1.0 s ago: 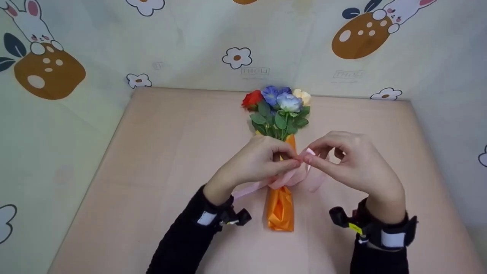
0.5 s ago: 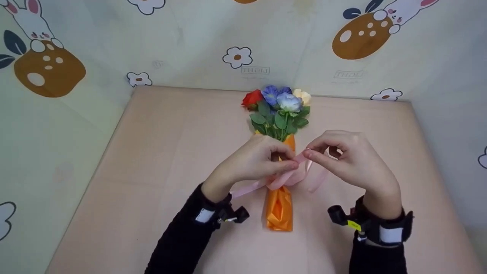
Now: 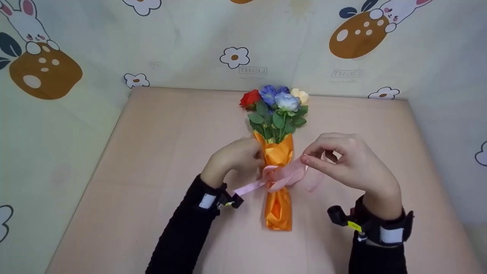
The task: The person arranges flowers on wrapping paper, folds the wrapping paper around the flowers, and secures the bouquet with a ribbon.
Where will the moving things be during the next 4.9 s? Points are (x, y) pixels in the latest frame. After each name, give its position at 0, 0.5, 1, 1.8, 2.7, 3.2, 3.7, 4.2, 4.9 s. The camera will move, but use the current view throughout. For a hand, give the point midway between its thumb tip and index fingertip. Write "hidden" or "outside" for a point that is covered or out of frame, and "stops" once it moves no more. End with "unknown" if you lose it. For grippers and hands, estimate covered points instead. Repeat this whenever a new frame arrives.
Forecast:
pink satin ribbon: (283, 175) (284, 176) (285, 176) (286, 177) (276, 171) (275, 180) (269, 185) (267, 184) (269, 180)
flower bouquet in orange wrapping: (277, 148) (277, 148) (277, 148) (277, 148) (277, 148) (277, 148) (271, 156) (268, 155) (269, 151)
left hand: (260, 165) (275, 173) (285, 185) (281, 179) unknown
right hand: (301, 163) (299, 164) (295, 166) (294, 166) (328, 162) (344, 182) (350, 198) (342, 177) (341, 172)

